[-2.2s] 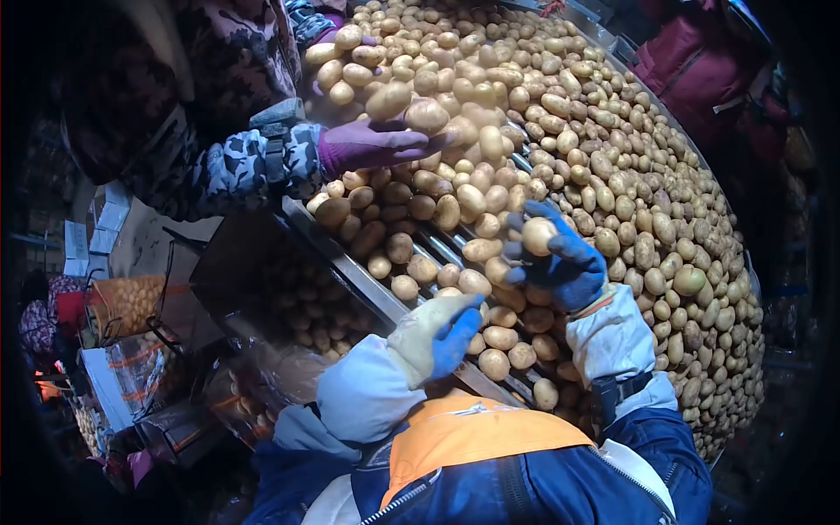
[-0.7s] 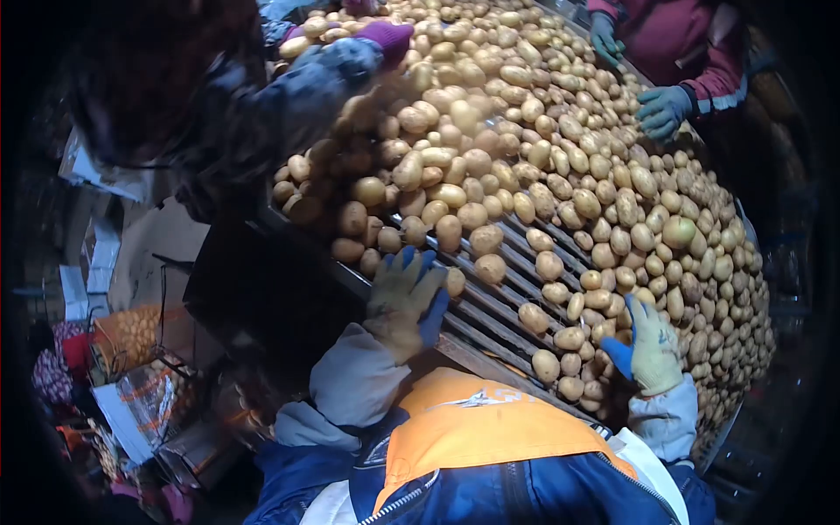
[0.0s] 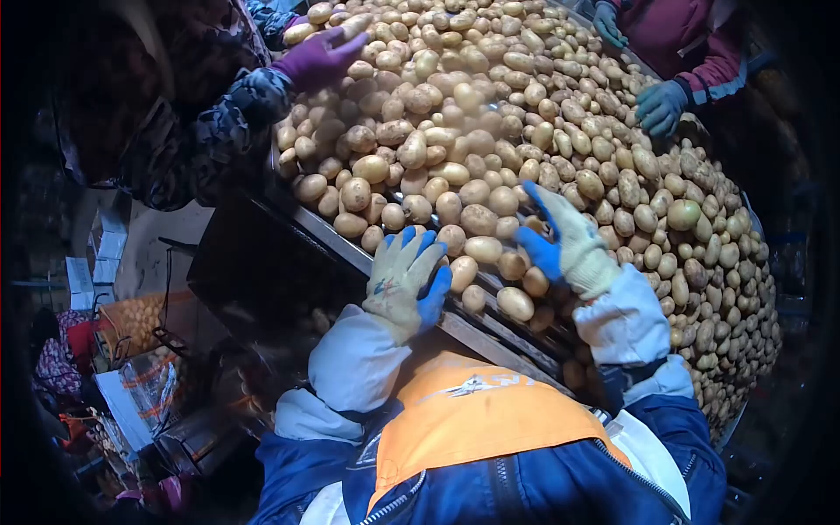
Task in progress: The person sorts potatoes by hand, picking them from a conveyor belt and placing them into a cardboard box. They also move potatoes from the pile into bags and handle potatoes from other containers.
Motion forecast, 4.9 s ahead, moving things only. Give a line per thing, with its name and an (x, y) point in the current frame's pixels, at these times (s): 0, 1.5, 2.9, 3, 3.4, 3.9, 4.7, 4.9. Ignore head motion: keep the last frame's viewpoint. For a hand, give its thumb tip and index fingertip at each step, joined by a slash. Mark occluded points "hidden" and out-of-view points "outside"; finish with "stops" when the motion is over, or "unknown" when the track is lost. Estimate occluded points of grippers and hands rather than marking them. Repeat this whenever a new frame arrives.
left hand: (445, 275)/(444, 249) (458, 337)/(462, 326) (472, 293)/(474, 264) (496, 302)/(505, 261) (458, 282)/(481, 256) (449, 264)/(453, 233) (459, 266)/(450, 241) (461, 269)/(451, 242)
right hand: (524, 232)/(531, 185) (522, 318)/(518, 283) (500, 246)/(492, 208) (516, 293)/(505, 260) (522, 309)/(521, 273) (583, 237)/(585, 211) (606, 283)/(635, 251) (599, 270)/(625, 242)

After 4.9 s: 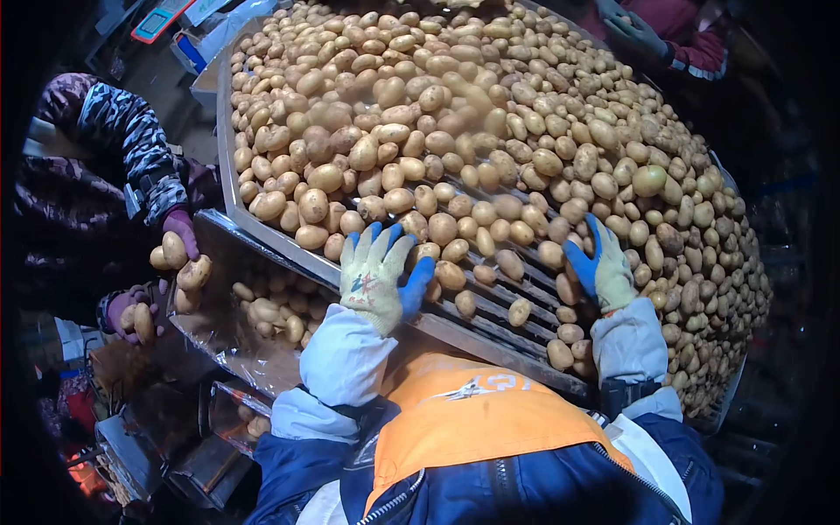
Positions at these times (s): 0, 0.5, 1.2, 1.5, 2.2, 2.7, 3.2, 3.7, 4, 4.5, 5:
oval potato with blemishes: hidden hidden (579, 261) (579, 261) (533, 289) (497, 300) (384, 344) hidden hidden hidden hidden
left hand: (425, 265)/(411, 240) (473, 305)/(473, 264) (452, 306)/(455, 292) (460, 311)/(468, 287) (497, 268)/(536, 282) (475, 274)/(509, 268) (356, 316)/(387, 298) (228, 453)/(231, 441) (318, 366)/(334, 358) (517, 314)/(508, 299) (499, 290)/(493, 286)
right hand: (568, 247)/(592, 215) (597, 253)/(606, 237) (554, 313)/(555, 298) (588, 267)/(596, 243) (531, 312)/(539, 250) (538, 257)/(521, 240) (450, 268)/(441, 245) (423, 267)/(410, 242) (554, 255)/(555, 237) (539, 331)/(542, 295) (560, 263)/(552, 226)

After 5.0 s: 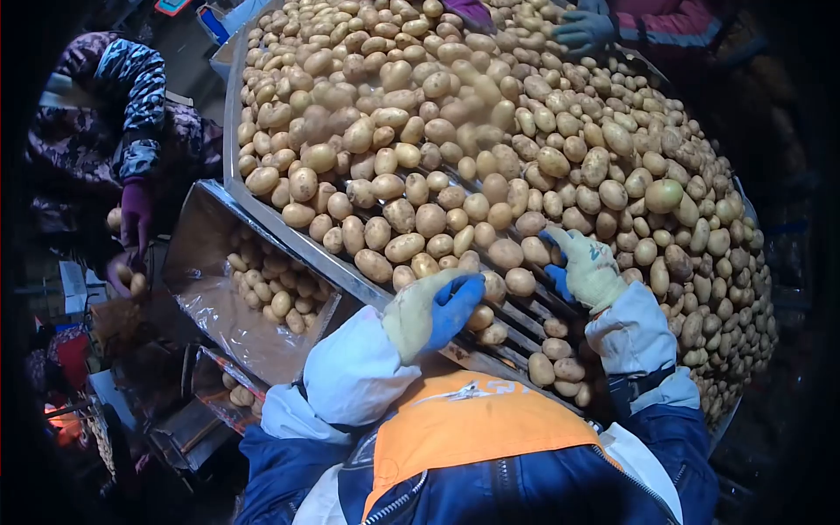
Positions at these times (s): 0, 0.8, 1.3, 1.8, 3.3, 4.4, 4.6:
oval tan potato: (491, 287) (355, 306) hidden hidden hidden hidden hidden
smooth oval yellow potato: hidden hidden hidden hidden hidden (348, 318) (271, 363)
left hand: (478, 292)/(475, 288) (339, 264)/(371, 287) (263, 295)/(268, 277) (352, 309)/(348, 289) (436, 267)/(442, 243) (327, 277)/(364, 283) (232, 330)/(273, 334)
right hand: (554, 273)/(550, 232) (502, 311)/(482, 269) (442, 260)/(419, 226) (451, 161)/(436, 132) (535, 279)/(541, 250) (487, 233)/(484, 207) (450, 239)/(442, 209)

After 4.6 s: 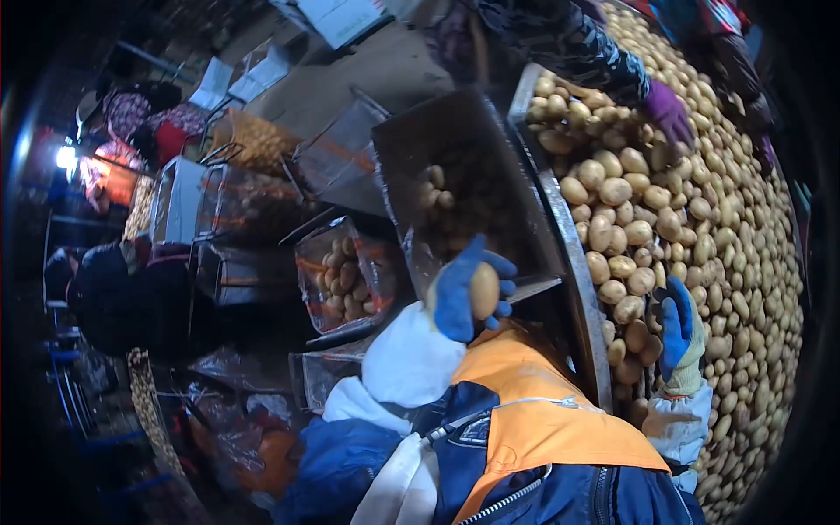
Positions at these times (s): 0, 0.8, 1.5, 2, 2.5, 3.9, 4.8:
smooth oval yellow potato: (483, 291) (338, 338) (331, 377) (305, 434) hidden hidden hidden
left hand: (475, 238)/(502, 269) (313, 320)/(334, 307) (290, 380)/(313, 359) (283, 429)/(289, 427) (282, 430)/(281, 437) (650, 302)/(668, 284) (626, 344)/(650, 333)
right hand: (667, 303)/(672, 278) (618, 281)/(616, 255) (600, 279)/(594, 255) (582, 264)/(576, 241) (597, 271)/(590, 246) (660, 350)/(689, 327) (705, 363)/(727, 348)

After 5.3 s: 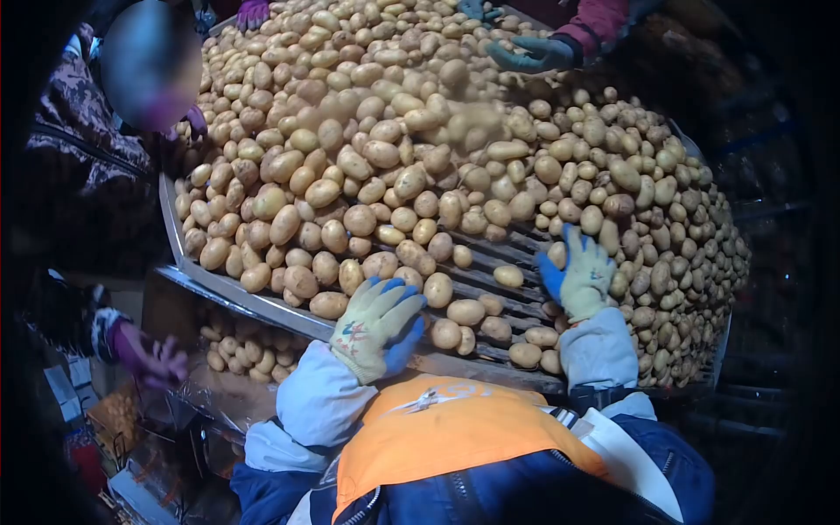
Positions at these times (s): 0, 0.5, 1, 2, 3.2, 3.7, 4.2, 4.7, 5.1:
left hand: (416, 327)/(424, 300) (416, 321)/(424, 298) (419, 323)/(424, 301) (414, 311)/(420, 286) (383, 276)/(428, 284) (374, 274)/(425, 290) (375, 278)/(427, 295) (364, 281)/(419, 296) (363, 281)/(417, 296)
right hand: (544, 261)/(570, 228) (601, 249)/(629, 227) (504, 275)/(535, 222) (511, 265)/(508, 233) (553, 285)/(558, 246) (590, 326)/(591, 311) (559, 340)/(556, 310) (569, 308)/(574, 289) (565, 305)/(568, 272)

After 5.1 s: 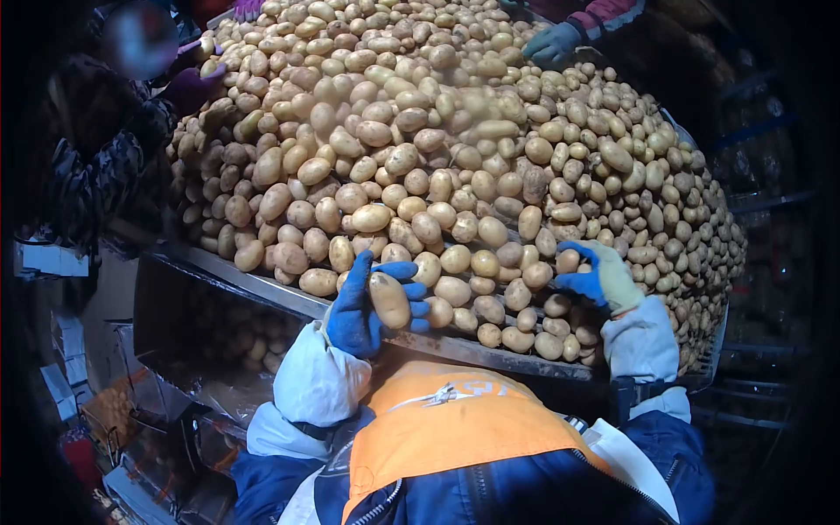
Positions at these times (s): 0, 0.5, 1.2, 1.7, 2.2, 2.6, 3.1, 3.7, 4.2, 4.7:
long tan potato: (388, 301) (303, 395) hidden hidden hidden hidden hidden hidden hidden hidden
large oval yellow potato: (567, 264) (423, 297) (260, 473) (248, 399) hidden hidden hidden hidden hidden hidden
left hand: (353, 253)/(408, 268) (264, 363)/(317, 361) (265, 479)/(238, 475) (225, 447)/(209, 435) (350, 285)/(319, 240) (314, 245)/(293, 200) (239, 269)/(244, 265) (296, 226)/(277, 197) (366, 210)/(344, 162) (297, 231)/(278, 192)
right hand: (560, 282)/(562, 251) (419, 346)/(377, 300) (308, 327)/(264, 315) (339, 351)/(301, 341) (418, 294)/(377, 262) (344, 240)/(316, 223) (280, 194)/(264, 181) (355, 173)/(335, 144) (373, 156)/(372, 117) (398, 258)/(375, 207)

